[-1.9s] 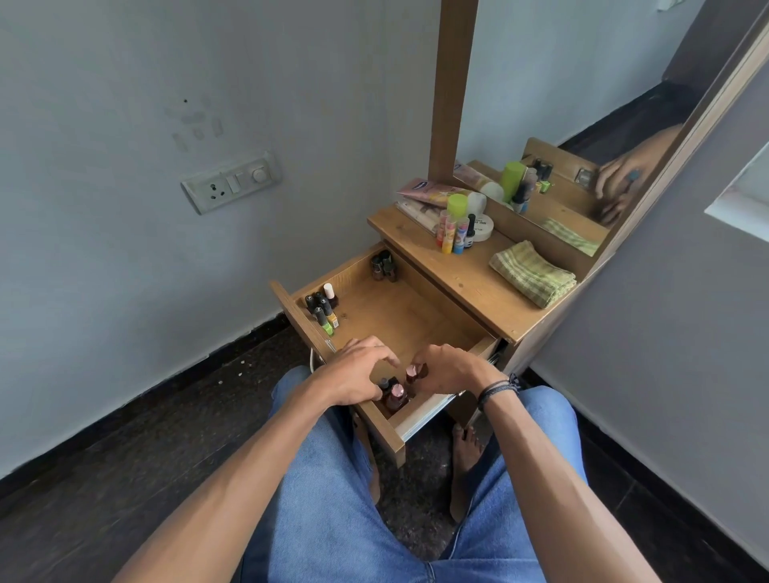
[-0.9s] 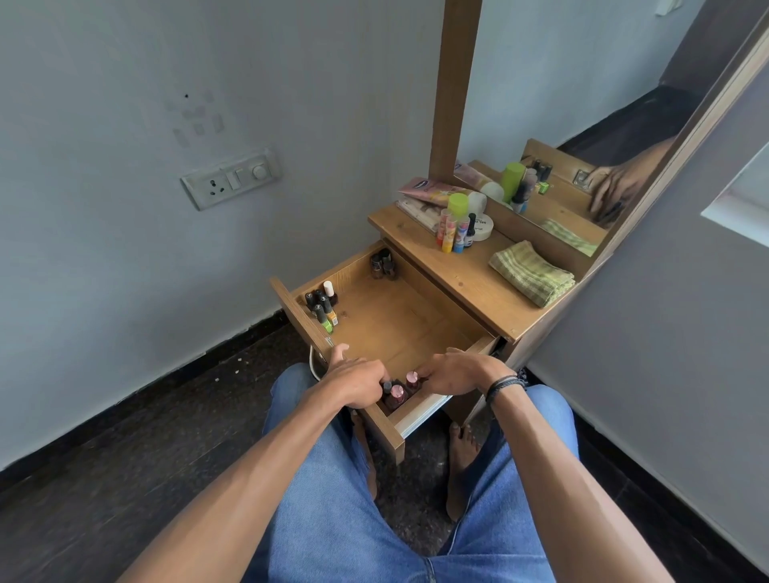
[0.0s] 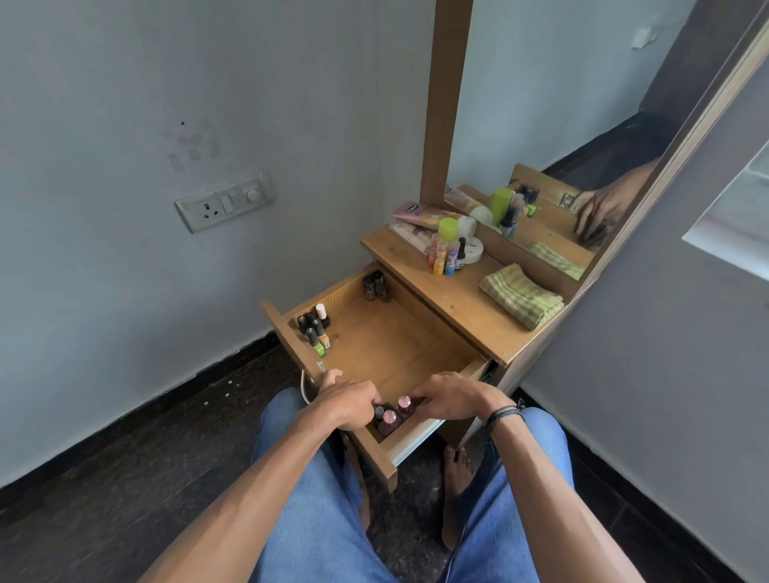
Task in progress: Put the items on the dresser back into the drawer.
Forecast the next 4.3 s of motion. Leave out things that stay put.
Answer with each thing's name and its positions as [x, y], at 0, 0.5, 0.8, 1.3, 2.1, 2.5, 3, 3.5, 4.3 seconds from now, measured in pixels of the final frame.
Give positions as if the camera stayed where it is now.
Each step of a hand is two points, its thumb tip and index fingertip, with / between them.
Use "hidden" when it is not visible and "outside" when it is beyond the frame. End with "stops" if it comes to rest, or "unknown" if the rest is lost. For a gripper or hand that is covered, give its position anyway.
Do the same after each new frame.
yellow and blue lip balm tubes: [445, 260] [445, 260] [446, 257] [443, 258] [426, 271] [407, 285] [364, 342] [361, 358] [363, 358]
red-pink lip balm tube: [431, 255] [431, 255] [431, 250] hidden hidden [436, 261] [435, 265] [435, 268] [433, 273]
left hand: [352, 398]/[379, 388] [407, 296]/[403, 268] [438, 264]/[425, 242] [443, 264]/[441, 251] [433, 277]/[431, 272] [413, 288]/[404, 292] [372, 347]/[367, 342] [370, 364]/[371, 352] [368, 364]/[368, 357]
right hand: [412, 413]/[415, 413] [455, 271]/[466, 257] [453, 264]/[466, 247] [443, 266]/[452, 262] [435, 276]/[431, 264] [437, 276]/[429, 266] [443, 281]/[449, 274] [447, 283]/[449, 280] [435, 270]/[445, 272]

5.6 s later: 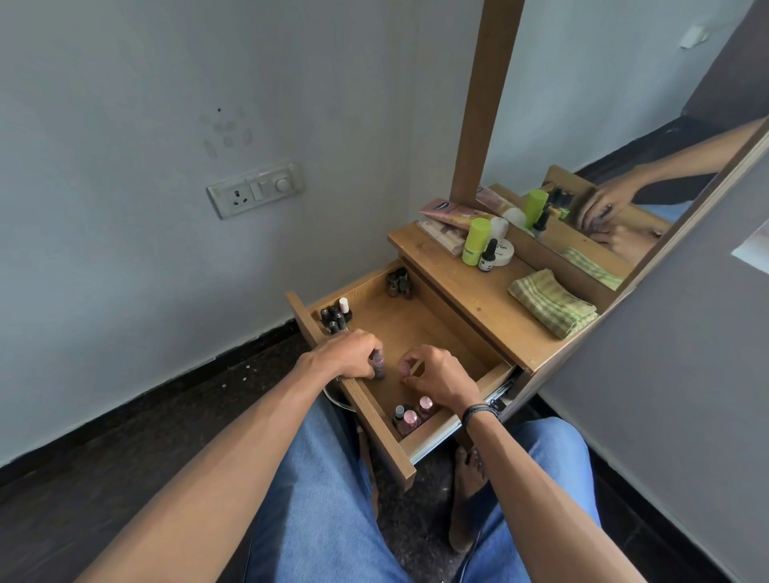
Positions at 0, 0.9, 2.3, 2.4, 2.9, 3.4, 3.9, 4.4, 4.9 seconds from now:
yellow and blue lip balm tubes: [376, 364] [377, 365] [368, 371] stops
red-pink lip balm tube: [410, 367] [401, 374] [385, 378] [383, 380] [373, 382] stops
left hand: [371, 374]/[379, 366] [363, 363]/[370, 362] [359, 368]/[370, 363] [361, 368]/[370, 363] [358, 357]/[369, 354] [344, 348]/[366, 361] [338, 347]/[362, 356] [411, 304]/[418, 283] [473, 254]/[461, 221]
right hand: [408, 380]/[405, 375] [401, 387]/[400, 375] [395, 388]/[389, 381] [394, 387]/[385, 382] [380, 394]/[371, 383] [381, 394]/[370, 384] [392, 381]/[379, 370] [479, 281]/[475, 275] [485, 271]/[497, 258]

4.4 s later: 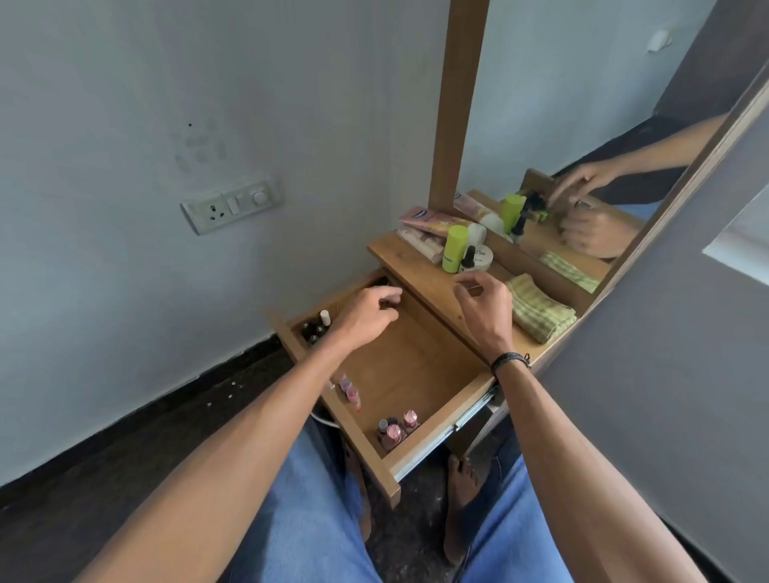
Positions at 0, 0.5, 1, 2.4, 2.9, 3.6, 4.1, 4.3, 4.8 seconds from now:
lime green bottle: [454, 248] [454, 248] [455, 249] [355, 319] [354, 321] [366, 345] stops
black-capped dropper bottle: [469, 260] [469, 260] [468, 265] [404, 319] hidden hidden hidden hidden [392, 317]
left hand: [392, 314]/[398, 292] [451, 261]/[438, 228] [462, 265]/[454, 237] [362, 327]/[347, 310] [363, 330]/[348, 312] [369, 356]/[356, 337] [365, 357]/[367, 326] stops
right hand: [458, 288]/[454, 282] [465, 277]/[476, 264] [465, 277]/[474, 263] [399, 326]/[401, 319] [386, 312]/[388, 319] [385, 299]/[381, 292] [380, 296]/[383, 285] [380, 300]/[384, 292] [382, 289]/[384, 285]

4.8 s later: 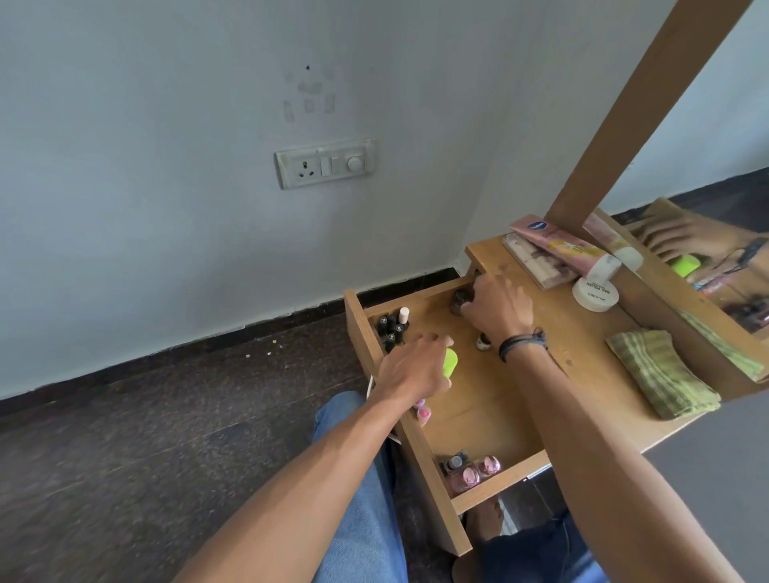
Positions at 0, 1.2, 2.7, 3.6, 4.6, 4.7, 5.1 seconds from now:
small glass serum bottle: hidden [473, 287] [472, 284] [475, 296] [473, 283] [472, 289] [460, 296]
left hand: [445, 371]/[450, 334] [439, 374]/[445, 349] [461, 349]/[442, 309] [457, 349]/[441, 312] stops
right hand: [476, 303]/[479, 299] [490, 269]/[481, 263] [480, 273]/[480, 266] [489, 292]/[487, 280] [487, 280]/[481, 273] [483, 284]/[477, 278] [473, 284]/[469, 285]

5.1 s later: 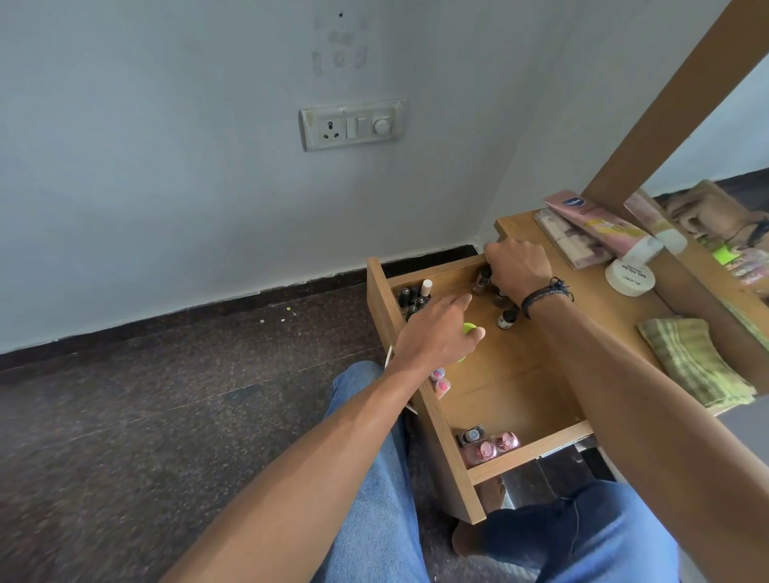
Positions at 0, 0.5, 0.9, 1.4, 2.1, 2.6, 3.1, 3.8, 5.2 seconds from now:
left hand: [481, 325]/[466, 291] [480, 324]/[465, 290] [485, 326]/[469, 294] [482, 326]/[468, 290] [481, 324]/[467, 291] [482, 325]/[468, 291] [482, 323]/[468, 290] [482, 322]/[468, 290] [476, 302]/[471, 299]
right hand: [501, 260]/[497, 261] [507, 261]/[501, 258] [522, 289]/[518, 290] [504, 283]/[503, 284] [504, 287]/[501, 280] [497, 292]/[505, 282] [502, 295]/[506, 281] [497, 297]/[503, 290] [534, 358]/[530, 356]

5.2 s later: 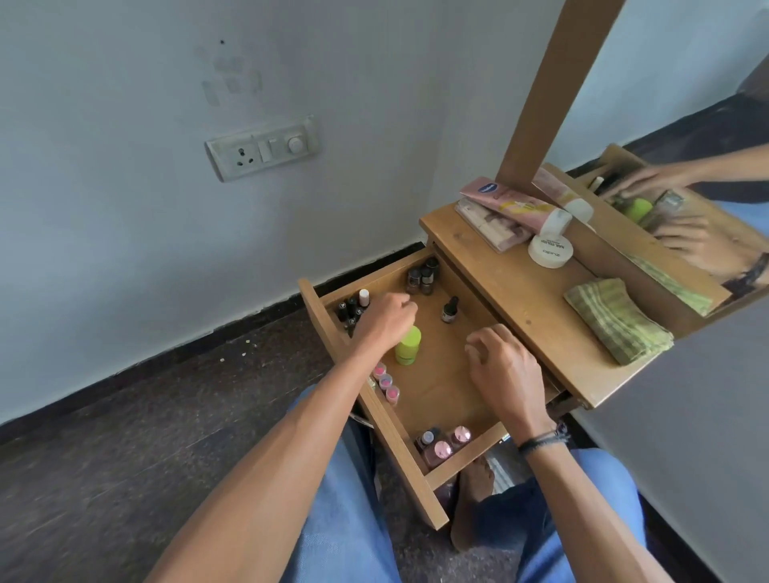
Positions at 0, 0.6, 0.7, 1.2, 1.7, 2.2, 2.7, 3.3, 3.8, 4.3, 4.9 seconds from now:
left hand: [412, 303]/[410, 300] [416, 300]/[420, 294] [410, 296]/[417, 292] [427, 285]/[420, 280] [419, 296]/[422, 287] [427, 307]/[441, 296] [427, 305]/[438, 289] [402, 326]/[411, 315] [418, 345]/[411, 313] [412, 345]/[404, 315] [402, 354]/[415, 310]
right hand: [475, 347]/[472, 345] [471, 356]/[471, 357] [471, 355]/[471, 356] [471, 355]/[471, 358] [472, 355]/[469, 359] [474, 356]/[472, 360] [473, 356]/[471, 360] [468, 360]/[469, 366] [450, 349]/[445, 320] [444, 342]/[446, 317] [416, 375]/[425, 352]

